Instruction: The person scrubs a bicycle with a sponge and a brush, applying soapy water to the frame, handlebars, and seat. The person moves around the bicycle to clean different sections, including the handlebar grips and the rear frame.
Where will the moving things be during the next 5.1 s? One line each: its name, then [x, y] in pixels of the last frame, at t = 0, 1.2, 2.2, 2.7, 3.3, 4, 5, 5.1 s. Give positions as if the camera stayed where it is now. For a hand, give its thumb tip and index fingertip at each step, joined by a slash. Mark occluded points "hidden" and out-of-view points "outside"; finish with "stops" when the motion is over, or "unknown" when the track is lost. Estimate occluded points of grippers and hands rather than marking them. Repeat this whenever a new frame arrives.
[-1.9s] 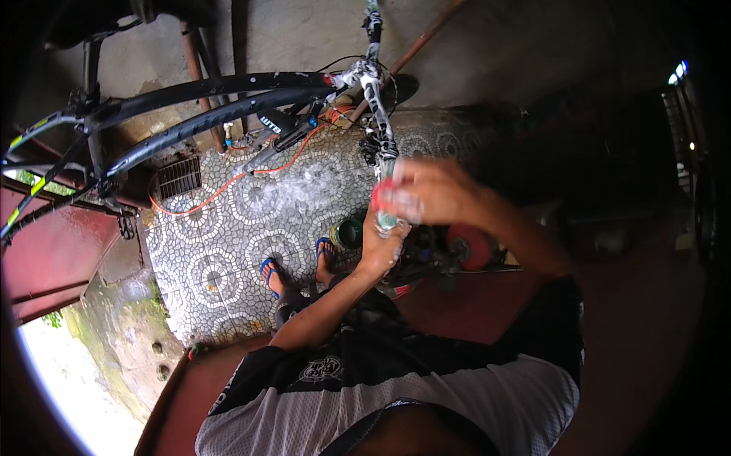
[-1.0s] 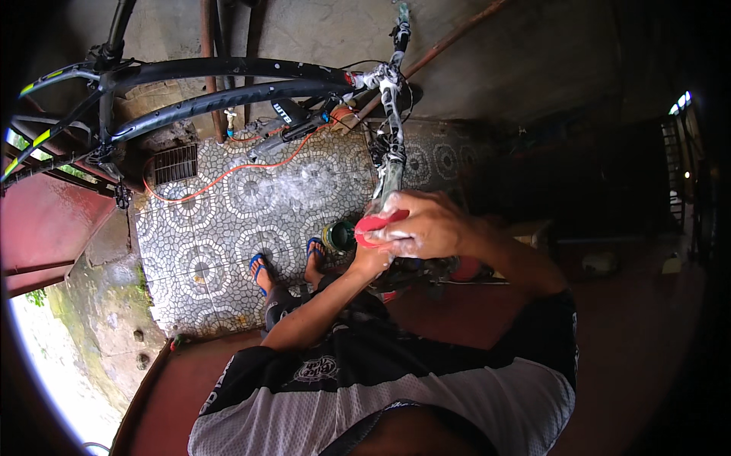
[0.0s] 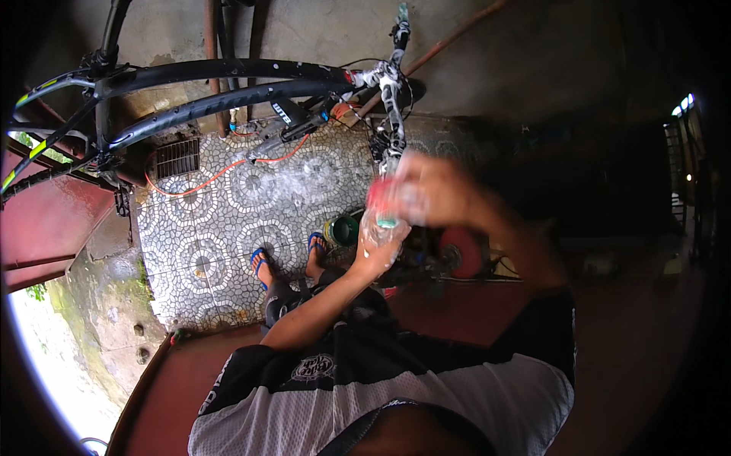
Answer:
red scrub brush: [385, 194] [400, 180] [415, 171] [392, 160] [390, 145] [393, 166] [340, 167] [339, 150]
black bicycle frame with handlebars: [235, 82] [234, 86] [244, 83] [249, 79] [259, 82] [275, 84] [287, 61] [279, 61]
left hand: [405, 228]/[391, 209] [397, 246]/[385, 224] [399, 240]/[382, 215] [392, 231]/[373, 204] [372, 230]/[365, 212] [370, 237]/[355, 222] [318, 134]/[307, 119] [312, 123]/[305, 107]
right hand: [396, 199]/[400, 188] [396, 218]/[394, 204] [406, 200]/[402, 185] [401, 182]/[398, 167] [396, 164]/[396, 149] [392, 176]/[390, 167] [337, 180]/[353, 148] [338, 170]/[350, 139]

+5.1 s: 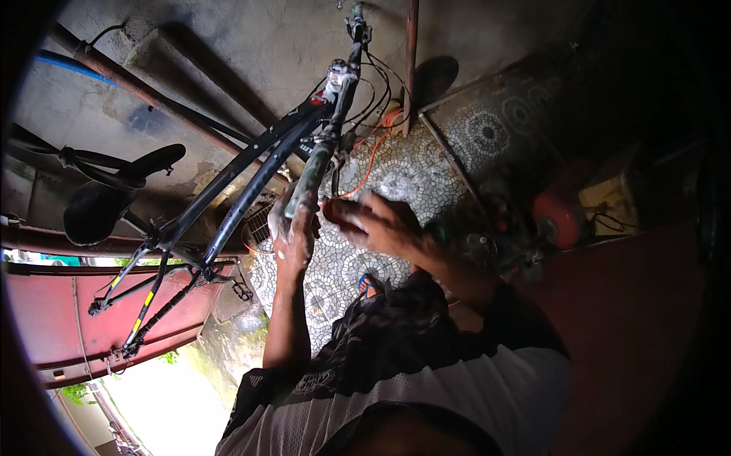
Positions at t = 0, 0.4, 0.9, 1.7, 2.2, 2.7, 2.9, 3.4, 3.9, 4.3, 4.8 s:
red scrub brush: [333, 211] [313, 168] [336, 212] [454, 179] [433, 185] [450, 204] [438, 172] [410, 165] [387, 130] [379, 120] [382, 129]
black bicycle frame with handlebars: [252, 169] [240, 167] [237, 167] [275, 180] [273, 178] [270, 178] [271, 178] [273, 182] [275, 177] [271, 182] [281, 175]
left hand: [301, 201]/[297, 185] [282, 170]/[273, 161] [294, 179]/[289, 168] [507, 222]/[508, 221] [506, 226]/[503, 227] [500, 213]/[495, 214] [492, 216]/[488, 220] [452, 227]/[451, 226] [439, 245]/[442, 241] [431, 248]/[428, 249] [433, 250]/[429, 248]
right hand: [344, 224]/[334, 200] [326, 184]/[321, 160] [351, 218]/[336, 199] [461, 189]/[455, 176] [442, 196]/[443, 188] [455, 200]/[449, 192] [445, 188]/[435, 172] [417, 165]/[407, 154] [383, 124]/[383, 113] [373, 110]/[375, 102] [383, 113]/[374, 124]

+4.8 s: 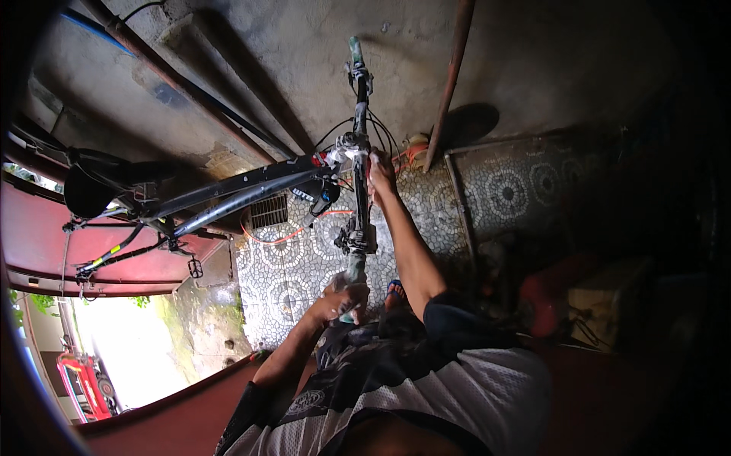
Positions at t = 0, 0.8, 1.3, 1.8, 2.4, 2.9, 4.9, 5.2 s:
red scrub brush: [371, 166] [377, 162] [393, 143] [372, 136] [350, 125] [352, 157] [392, 185] [397, 195]
black bicycle frame with handlebars: [244, 188] [232, 191] [236, 186] [240, 185] [235, 191] [239, 189] [236, 192] [229, 195]
left hand: [360, 305]/[365, 301] [377, 302]/[374, 302] [393, 296]/[393, 297] [404, 295]/[408, 292] [404, 288]/[403, 286] [408, 286]/[410, 281] [325, 275]/[331, 275] [282, 268]/[295, 261]
right hand: [375, 150]/[366, 159] [374, 164]/[377, 153] [397, 148]/[398, 138] [375, 126]/[364, 122] [350, 128]/[356, 118] [363, 161]/[366, 155] [399, 188]/[401, 178] [402, 194]/[406, 187]

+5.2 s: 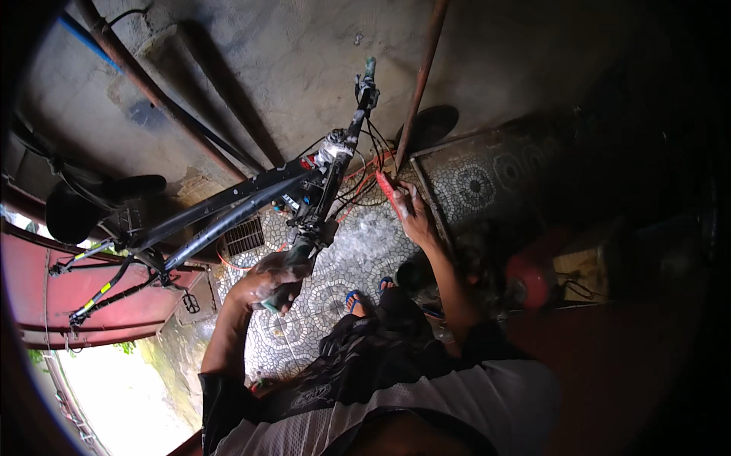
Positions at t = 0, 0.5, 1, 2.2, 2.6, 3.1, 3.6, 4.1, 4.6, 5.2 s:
red scrub brush: [388, 192] [358, 154] [423, 107] [425, 109] [428, 111] [415, 110] [437, 121] [425, 134] [445, 78] [431, 104]
black bicycle frame with handlebars: [230, 206] [269, 190] [281, 187] [288, 191] [302, 171] [270, 175] [289, 160] [286, 160] [289, 158] [252, 191]
left hand: [298, 274]/[305, 267] [227, 236]/[215, 195] [417, 138]/[400, 136] [384, 169]/[374, 162] [401, 153]/[390, 150] [385, 178]/[377, 177] [407, 172]/[395, 170] [419, 168]/[403, 169] [413, 152]/[395, 158] [424, 162]/[406, 171]
right hand: [395, 189]/[394, 184] [359, 168]/[366, 142] [431, 114]/[424, 96] [430, 111]/[437, 100] [424, 111]/[428, 104] [429, 102]/[413, 106] [426, 116]/[421, 128] [435, 123]/[429, 124] [442, 89]/[442, 86] [433, 109]/[434, 107]

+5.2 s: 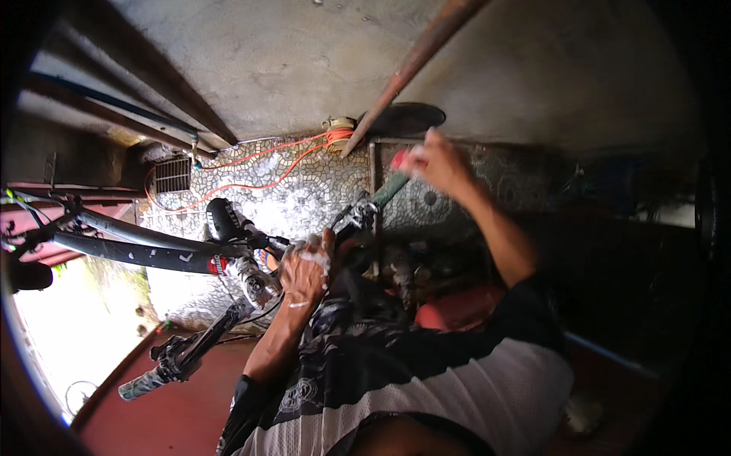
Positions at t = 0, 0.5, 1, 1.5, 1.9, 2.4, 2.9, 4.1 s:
red scrub brush: [403, 162] [381, 186] [376, 199] [382, 186] [372, 194] [374, 163] [383, 150] [407, 143]
black bicycle frame with handlebars: [137, 246] [141, 250] [141, 251] [140, 247] [143, 251] [147, 260] [166, 274] [180, 285]
left hand: [348, 249]/[325, 244] [345, 253]/[325, 247] [342, 258]/[328, 239] [339, 254]/[320, 248] [337, 243]/[314, 240] [328, 230]/[307, 231] [327, 220]/[304, 224] [321, 215]/[298, 220]
right hand: [401, 173]/[406, 166] [384, 183]/[388, 180] [385, 192]/[388, 191] [383, 193]/[385, 181] [375, 202]/[379, 186] [367, 183]/[374, 170] [372, 165]/[377, 155] [424, 135]/[406, 130]

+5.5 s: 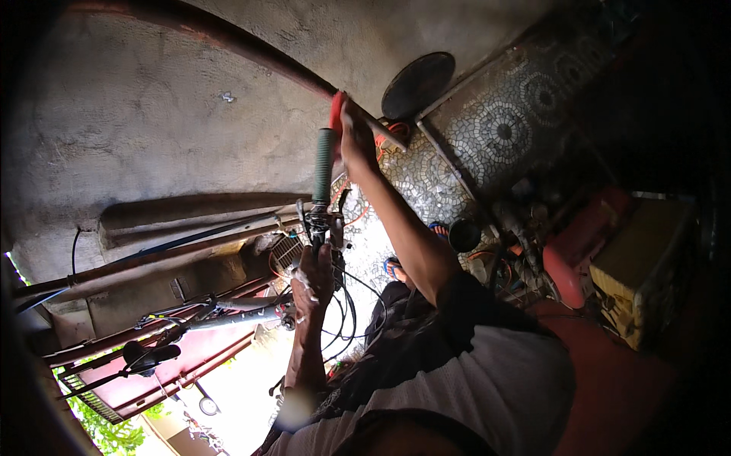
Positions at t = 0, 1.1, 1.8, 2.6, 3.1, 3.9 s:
red scrub brush: [337, 117] [297, 201] [326, 192] [299, 188] [318, 180] [313, 145]
black bicycle frame with handlebars: [236, 313] [246, 292] [246, 277] [251, 277] [245, 272] [244, 285]
left hand: [324, 245]/[318, 251] [348, 207]/[344, 207] [337, 216]/[332, 215] [346, 214]/[339, 212] [320, 206]/[320, 197] [311, 208]/[305, 204]
right hand: [341, 113]/[338, 108] [331, 200]/[311, 184] [342, 189]/[325, 181] [335, 196]/[318, 178] [340, 199]/[332, 174] [329, 151]/[318, 141]

